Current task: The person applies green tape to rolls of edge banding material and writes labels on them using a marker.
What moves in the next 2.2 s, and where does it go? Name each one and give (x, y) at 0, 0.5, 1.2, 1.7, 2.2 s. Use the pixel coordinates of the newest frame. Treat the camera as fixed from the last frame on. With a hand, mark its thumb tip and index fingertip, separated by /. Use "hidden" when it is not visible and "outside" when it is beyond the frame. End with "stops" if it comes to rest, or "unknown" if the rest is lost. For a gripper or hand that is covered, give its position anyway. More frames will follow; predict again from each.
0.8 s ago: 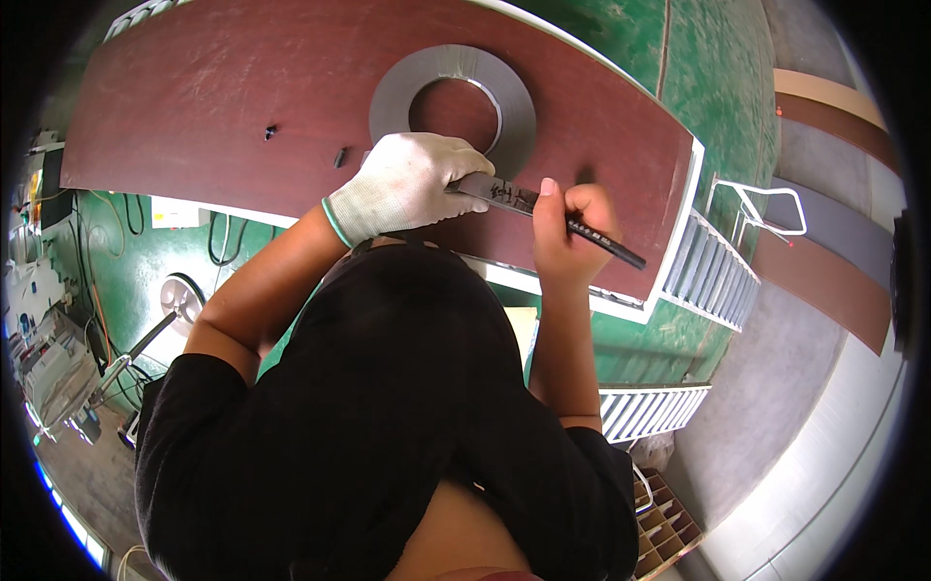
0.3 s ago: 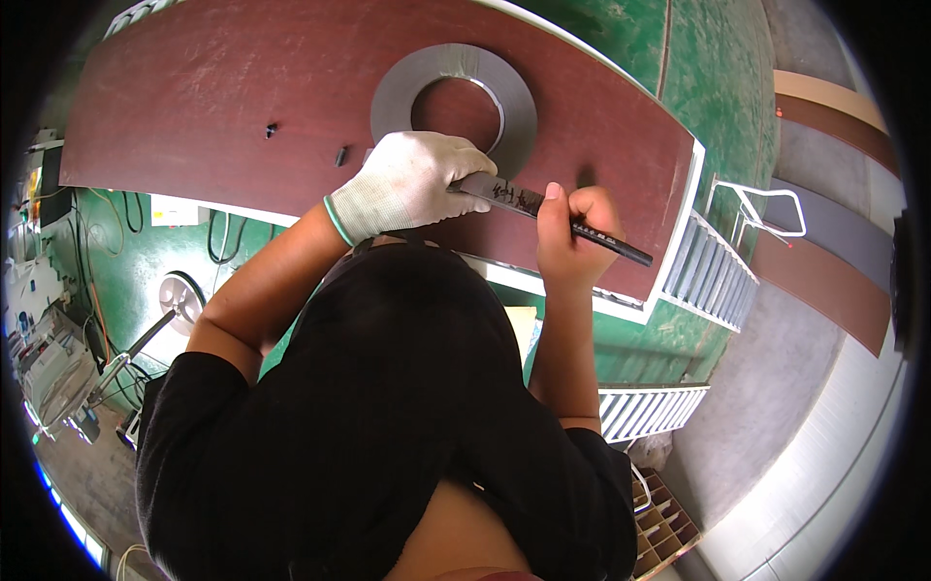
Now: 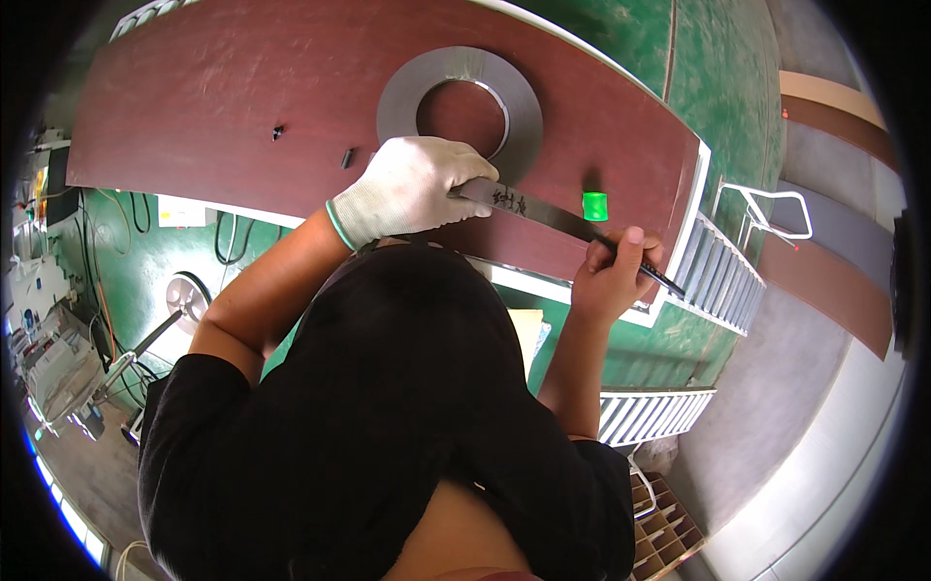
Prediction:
gray edge banding roll: (502, 199) (487, 105) (454, 104) stops
black marker: (643, 267) (618, 284) (527, 231) (480, 226) (563, 292)
black marker cap: (348, 157) hidden hidden (403, 173) (511, 274)
left hand: (474, 208)/(487, 175) (489, 134)/(501, 100) (357, 158)/(349, 151) (396, 180)/(420, 164) (500, 279)/(525, 259)
right hand: (633, 232)/(625, 238) (631, 266)/(609, 249) (522, 214)/(504, 209) (485, 227)/(464, 196) (594, 277)/(546, 270)

